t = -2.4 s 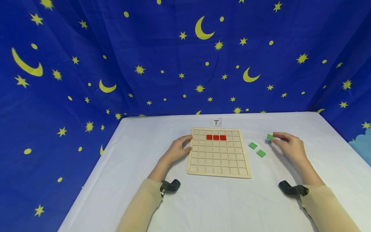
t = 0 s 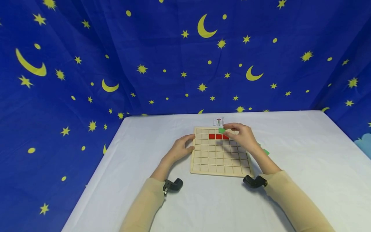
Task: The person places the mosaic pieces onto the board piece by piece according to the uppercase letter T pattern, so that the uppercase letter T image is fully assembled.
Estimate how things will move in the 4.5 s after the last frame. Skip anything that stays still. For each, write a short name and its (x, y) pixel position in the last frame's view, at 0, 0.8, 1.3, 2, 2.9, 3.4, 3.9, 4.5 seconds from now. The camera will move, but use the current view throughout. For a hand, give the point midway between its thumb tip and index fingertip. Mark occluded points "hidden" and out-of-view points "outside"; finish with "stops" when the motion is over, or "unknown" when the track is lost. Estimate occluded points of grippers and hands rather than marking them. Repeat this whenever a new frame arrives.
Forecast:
green square mosaic tile: (221, 131) (220, 136) (219, 140) stops
right hand: (223, 130) (221, 135) (220, 139) (219, 141) (224, 129) (244, 128) (263, 135) (268, 146)

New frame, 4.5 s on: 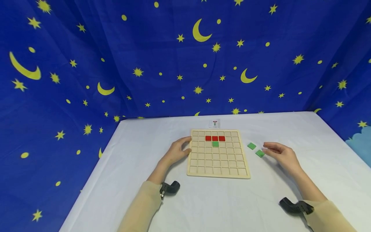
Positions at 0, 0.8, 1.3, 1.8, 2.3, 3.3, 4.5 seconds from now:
green square mosaic tile: (260, 153) (260, 153) (262, 151) (263, 134) (249, 130) (218, 134) (216, 148)
right hand: (263, 147) (260, 152) (262, 150) (263, 134) (250, 129) (218, 134) (215, 148)

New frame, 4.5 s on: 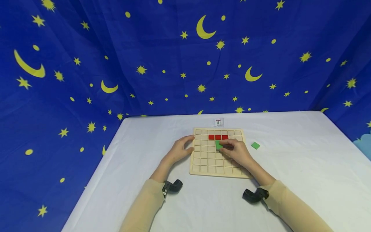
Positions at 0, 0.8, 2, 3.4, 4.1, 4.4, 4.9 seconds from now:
right hand: (219, 147) (218, 148) (231, 132) (260, 140) (257, 145) stops

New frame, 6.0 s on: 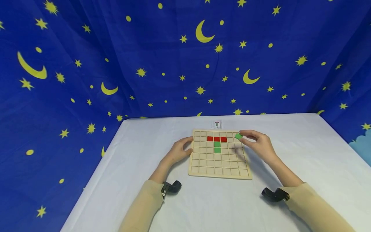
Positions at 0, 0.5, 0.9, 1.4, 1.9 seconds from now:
green square mosaic tile: (238, 137) (225, 142) (221, 146) (218, 151) (218, 155)
right hand: (239, 135) (225, 142) (221, 146) (218, 152) (217, 156)

